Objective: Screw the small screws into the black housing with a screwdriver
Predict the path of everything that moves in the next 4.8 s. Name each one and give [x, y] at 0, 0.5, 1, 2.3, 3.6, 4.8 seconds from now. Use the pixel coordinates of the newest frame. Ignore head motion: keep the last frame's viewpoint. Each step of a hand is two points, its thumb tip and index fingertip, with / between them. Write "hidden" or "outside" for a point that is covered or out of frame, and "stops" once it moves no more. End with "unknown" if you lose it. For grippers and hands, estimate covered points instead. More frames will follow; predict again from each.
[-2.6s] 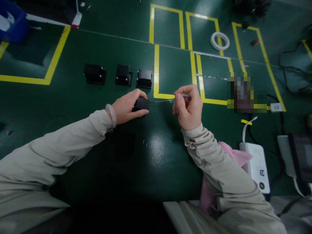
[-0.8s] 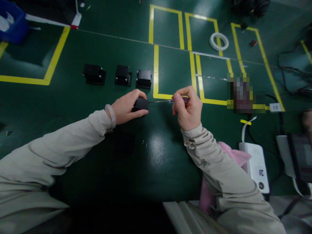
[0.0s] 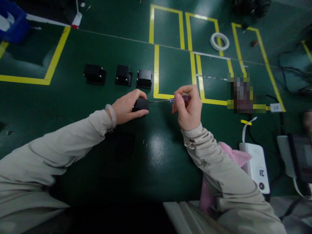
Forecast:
left hand: [146, 111]/[145, 101] [146, 111]/[145, 101] [147, 111]/[145, 101] [147, 112]/[145, 101] [146, 111]/[145, 101] [144, 119]/[145, 101]

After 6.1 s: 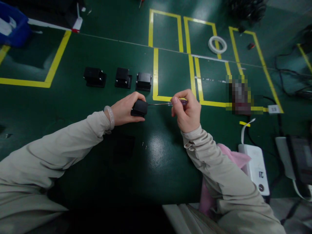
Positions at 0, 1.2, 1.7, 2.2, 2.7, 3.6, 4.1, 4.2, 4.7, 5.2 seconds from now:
left hand: [143, 119]/[144, 103] [142, 119]/[144, 103] [142, 119]/[144, 103] [142, 119]/[144, 103] [142, 119]/[144, 103] [142, 119]/[144, 103] [145, 110]/[144, 102] stops

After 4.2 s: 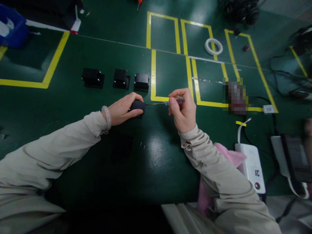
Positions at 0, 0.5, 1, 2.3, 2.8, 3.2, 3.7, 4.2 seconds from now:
purple-handled screwdriver: [166, 103] [166, 104] [163, 104] [176, 94] [189, 92] [189, 94] [190, 94] [183, 93]
black housing: [137, 107] [137, 108] [137, 107] [141, 113] [141, 113] [141, 113] [141, 110] [144, 112]
small silver screw: hidden hidden hidden [153, 99] [144, 142] stops
left hand: [142, 111]/[142, 103] [142, 111]/[142, 103] [140, 111]/[141, 103] [146, 101]/[143, 96] [144, 138]/[143, 139] [145, 128]/[147, 127] [141, 110]/[144, 100] [139, 112]/[148, 106]
right hand: [170, 97]/[170, 98] [170, 97]/[169, 101] [166, 102]/[165, 103] [177, 84]/[175, 88] [199, 79]/[193, 86] [197, 84]/[189, 90] [196, 86]/[190, 90] [185, 94]/[183, 94]

